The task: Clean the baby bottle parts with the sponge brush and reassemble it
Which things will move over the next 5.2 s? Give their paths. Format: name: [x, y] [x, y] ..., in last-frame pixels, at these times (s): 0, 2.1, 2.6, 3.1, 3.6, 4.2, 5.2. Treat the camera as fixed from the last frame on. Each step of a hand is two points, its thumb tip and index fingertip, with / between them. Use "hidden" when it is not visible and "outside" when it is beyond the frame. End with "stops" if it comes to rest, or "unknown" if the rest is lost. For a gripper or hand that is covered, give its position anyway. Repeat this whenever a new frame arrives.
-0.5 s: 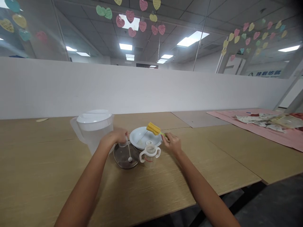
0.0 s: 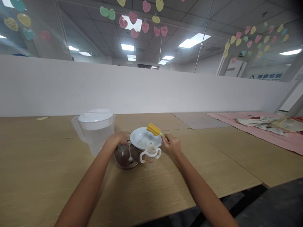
yellow sponge brush with green handle: [160, 133] [161, 132] [163, 133] [159, 140] [164, 130] [160, 129] [160, 132]
clear plastic bottle cap: [122, 147] [123, 155] [125, 155] stops
white screw collar ring: [150, 145] [150, 145] [150, 145] [143, 142] [144, 134] [144, 130] [133, 145]
left hand: [128, 143]/[132, 137] [128, 152]/[129, 148] [132, 148]/[131, 146] [145, 144]/[144, 143] [144, 139]/[144, 131] [144, 134]/[145, 125] unknown
right hand: [162, 137]/[164, 138] [166, 136]/[164, 135] [169, 135]/[165, 133] [164, 140]/[160, 140] [171, 133]/[169, 130] [167, 134]/[164, 131] [166, 136]/[164, 133]

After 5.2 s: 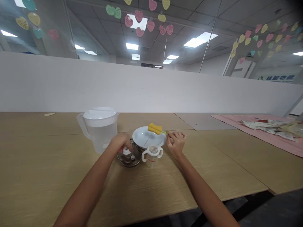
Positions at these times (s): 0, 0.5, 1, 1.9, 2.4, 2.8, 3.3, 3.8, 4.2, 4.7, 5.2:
yellow sponge brush with green handle: [162, 131] [162, 131] [163, 131] [167, 128] [165, 129] [159, 136] [164, 132] [166, 135] [168, 137] [169, 141] [170, 146]
white screw collar ring: [135, 143] [127, 153] stops
clear baby bottle with white handles: [152, 156] [152, 156] [152, 156] [158, 153] [144, 125] [143, 129] [136, 127] [162, 147] [160, 160] stops
thin wire straw brush: [148, 137] [148, 137] [148, 137] [148, 137] [148, 137] [148, 137] [148, 137] [148, 137] [148, 137] [145, 139] [152, 124]
right hand: [169, 136]/[166, 133] [168, 136]/[166, 134] [169, 136]/[166, 133] [172, 134]/[170, 131] [169, 137]/[166, 131] [163, 141]/[160, 134] [170, 136]/[168, 134] [170, 145]/[171, 146] [171, 137]/[171, 138] [150, 139]/[149, 140] [155, 128]/[153, 127]

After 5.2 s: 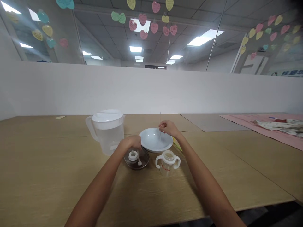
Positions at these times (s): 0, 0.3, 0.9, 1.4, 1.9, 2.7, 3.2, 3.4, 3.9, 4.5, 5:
silicone nipple with weighted straw: [139, 156] [145, 132] [152, 125] [153, 120] [155, 124] [160, 121] [161, 122] [162, 123] [158, 125] [155, 122] [162, 134]
thin wire straw brush: [160, 125] [164, 111] [166, 105] [172, 105] [168, 108] [166, 116] [167, 117] [173, 116] [167, 129] [156, 139] [156, 139]
left hand: [140, 150]/[140, 149] [145, 135]/[146, 133] [153, 126]/[155, 124] [156, 124]/[157, 123] [157, 126]/[159, 127] [160, 125]/[161, 128] [160, 125]/[163, 124] [161, 126]/[164, 127] [158, 127]/[158, 129] [156, 128]/[154, 130] [169, 168]/[169, 159]
right hand: [162, 129]/[159, 128] [161, 118]/[164, 113] [160, 114]/[160, 111] [165, 113]/[164, 112] [161, 113]/[161, 113] [170, 107]/[166, 116] [167, 108]/[174, 118] [180, 104]/[185, 114] [170, 121]/[172, 128] [155, 123]/[154, 124] [163, 135]/[162, 136]

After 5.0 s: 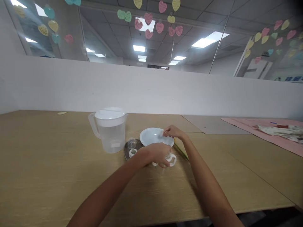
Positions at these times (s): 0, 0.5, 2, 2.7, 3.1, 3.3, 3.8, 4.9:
white screw collar ring: [133, 153] [133, 153] [152, 128] [156, 120] [159, 125] [158, 122] [160, 145] [161, 149]
clear baby bottle with white handles: [165, 161] [157, 156] stops
silicone nipple with weighted straw: [163, 134] [159, 133] [157, 128] [150, 114] hidden hidden hidden hidden
left hand: [170, 167]/[170, 159] [144, 147]/[142, 140] [153, 121]/[152, 123] [151, 110]/[147, 108] [157, 123]/[158, 121] [156, 134]/[155, 121] [161, 163]/[159, 156] [159, 162]/[164, 150]
right hand: [164, 135]/[163, 136] [160, 132]/[159, 134] [158, 133]/[152, 125] [149, 124]/[150, 107] [154, 124]/[154, 122] [156, 121]/[158, 127] [160, 144]/[157, 141] [157, 149]/[157, 140]

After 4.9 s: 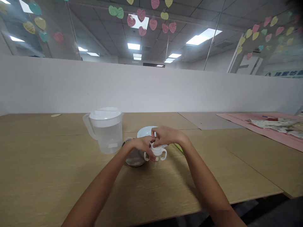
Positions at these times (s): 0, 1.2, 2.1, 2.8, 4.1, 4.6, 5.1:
clear plastic bottle cap: [129, 141] [133, 134] [158, 137] [160, 144] [159, 145] stops
left hand: [156, 161]/[161, 149] [134, 135]/[137, 128] [157, 149]/[160, 132] [160, 158]/[151, 142] [160, 162]/[155, 147] [160, 161]/[155, 147] [160, 160]/[154, 144]
right hand: [154, 147]/[154, 139] [163, 135]/[156, 133] [161, 152]/[163, 145] [154, 153]/[152, 145] [163, 143]/[158, 141] [154, 153]/[157, 150] [158, 147]/[157, 148]

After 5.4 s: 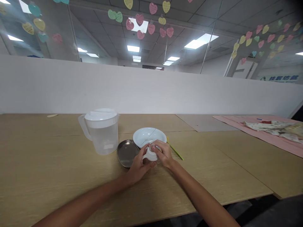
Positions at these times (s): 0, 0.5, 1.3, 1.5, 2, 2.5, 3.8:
clear plastic bottle cap: [152, 149] [154, 147] [159, 142] hidden hidden hidden hidden
white screw collar ring: [151, 153] [153, 152] [152, 151] [154, 153] [158, 142] [166, 130] [160, 140]
silicone nipple with weighted straw: [152, 149] [153, 147] [152, 148] [154, 151] [157, 147] [166, 132] [156, 141]
left hand: [155, 162]/[150, 145] [156, 161]/[150, 144] [156, 163]/[151, 145] [156, 163]/[151, 146] [156, 163]/[150, 145] [156, 163]/[151, 146] [158, 141]/[161, 136]
right hand: [153, 148]/[150, 150] [154, 148]/[150, 143] [161, 145]/[158, 137] [158, 149]/[154, 145] [157, 149]/[161, 137] [165, 134]/[169, 127] [157, 143]/[157, 133]

